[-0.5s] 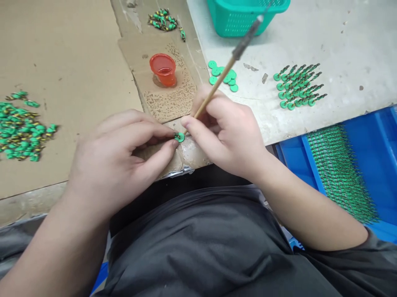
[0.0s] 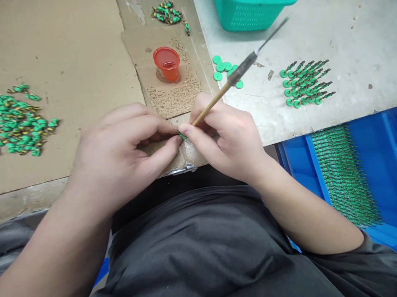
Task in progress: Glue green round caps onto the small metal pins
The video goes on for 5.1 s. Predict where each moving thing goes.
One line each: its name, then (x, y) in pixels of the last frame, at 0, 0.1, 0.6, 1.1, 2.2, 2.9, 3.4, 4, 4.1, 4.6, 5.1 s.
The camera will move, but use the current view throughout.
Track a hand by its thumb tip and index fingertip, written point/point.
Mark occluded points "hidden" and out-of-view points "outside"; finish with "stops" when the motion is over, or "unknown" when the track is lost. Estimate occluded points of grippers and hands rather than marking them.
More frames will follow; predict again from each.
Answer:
wooden glue applicator with needle tip: (228, 85) (227, 86) (176, 119) (238, 65) (231, 84) (266, 101) (261, 105) (260, 109) (260, 109) (261, 106) (256, 87)
small metal pin with green round cap: (182, 136) (182, 136) (184, 135) (185, 134) (185, 134) (161, 130) hidden hidden hidden (196, 123) (190, 133)
left hand: (175, 134)/(176, 139) (176, 135)/(177, 139) (173, 135)/(177, 140) (177, 134)/(180, 134) (175, 133)/(183, 135) (146, 99)/(150, 123) unknown
right hand: (181, 124)/(185, 139) (180, 124)/(182, 136) (172, 132)/(163, 133) (187, 111)/(208, 133) (190, 112)/(202, 127) (220, 111)/(225, 129) (219, 111)/(221, 134) (222, 117)/(226, 137) (223, 118)/(226, 138) (222, 116)/(224, 132) (209, 120)/(209, 128)

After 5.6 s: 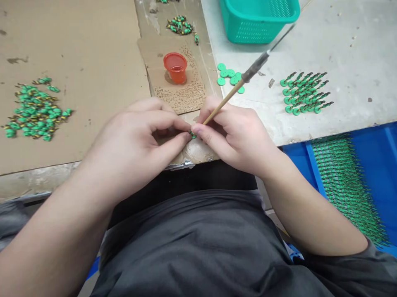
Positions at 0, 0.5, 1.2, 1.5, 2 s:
wooden glue applicator with needle tip: (237, 87) (211, 94) (272, 95) (267, 98) (261, 105)
left hand: (185, 132)/(192, 136) (184, 133)/(189, 139) (181, 132)/(193, 126) (189, 125)/(187, 130) (178, 114)/(191, 127)
right hand: (190, 128)/(196, 139) (184, 132)/(178, 133) (217, 112)/(226, 130) (216, 111)/(222, 127) (215, 118)/(219, 131)

